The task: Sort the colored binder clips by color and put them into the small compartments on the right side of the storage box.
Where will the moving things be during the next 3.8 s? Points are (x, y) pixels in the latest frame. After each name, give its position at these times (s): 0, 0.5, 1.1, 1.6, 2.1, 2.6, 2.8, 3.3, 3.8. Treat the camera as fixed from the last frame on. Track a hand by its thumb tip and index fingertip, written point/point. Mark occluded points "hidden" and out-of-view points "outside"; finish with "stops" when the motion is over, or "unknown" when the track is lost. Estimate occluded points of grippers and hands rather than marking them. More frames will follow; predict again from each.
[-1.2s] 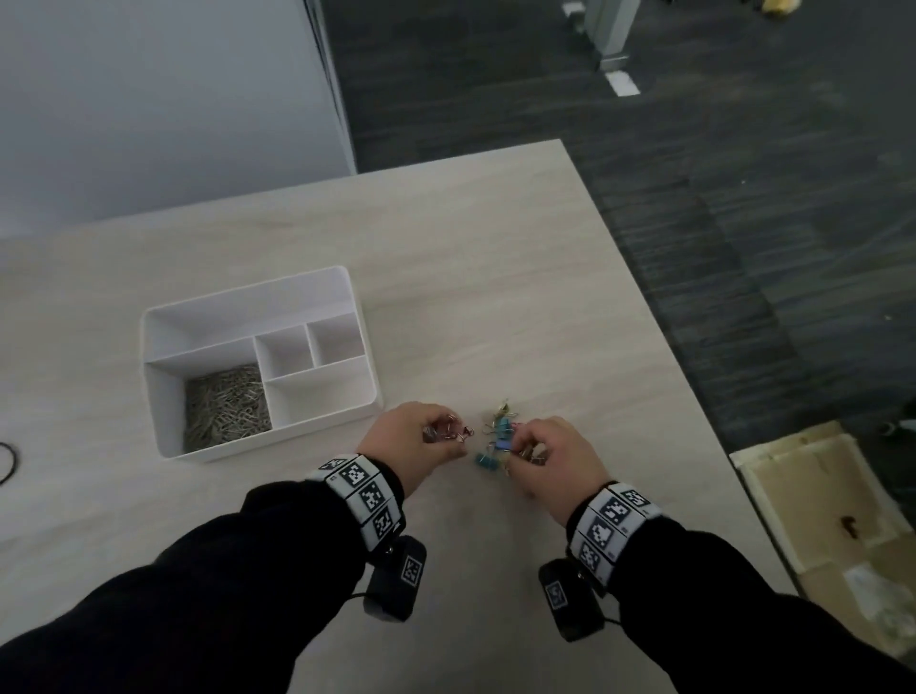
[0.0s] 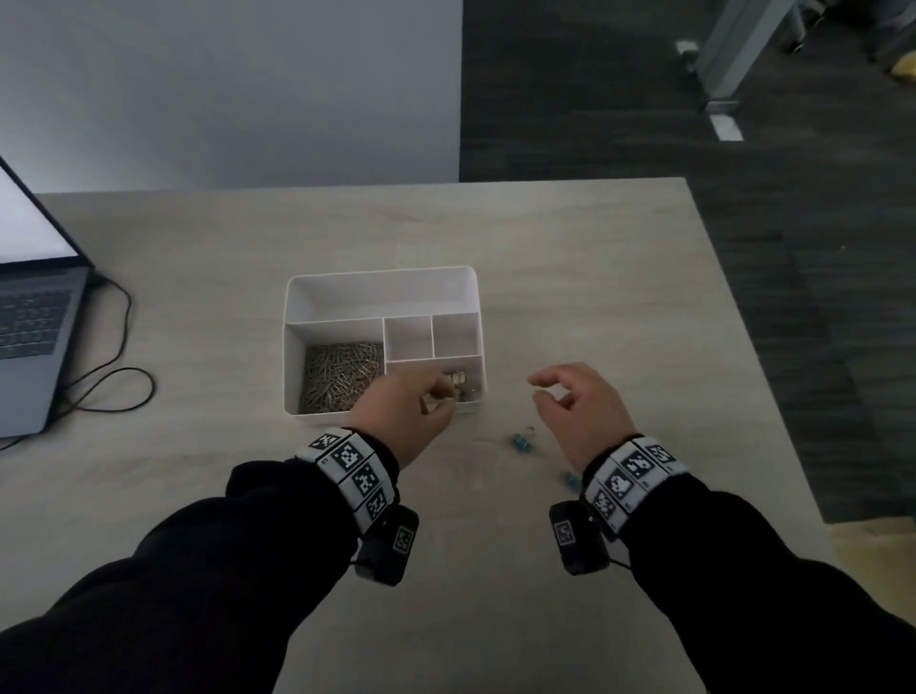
white compartment storage box: (384, 342) (384, 342) (384, 342) (384, 342) (384, 342) (384, 342) (381, 344) (387, 404) (386, 443)
bunch of teal and yellow binder clips: (524, 442) (573, 451) (528, 460) (469, 377) (446, 392) hidden hidden hidden hidden
left hand: (452, 403)/(454, 400) (541, 471)/(544, 412) (473, 464)/(474, 462) (455, 466)/(458, 453) (392, 394)/(400, 388) (313, 388)/(287, 363) (310, 393)/(310, 396) (289, 473)/(303, 455) (284, 505)/(296, 479)
right hand: (537, 393)/(528, 382) (574, 486)/(595, 423) (538, 468)/(535, 457) (450, 389)/(451, 376) (442, 392)/(427, 386) (482, 382)/(490, 363) (467, 375)/(467, 396) (475, 450)/(486, 451) (480, 488)/(492, 486)

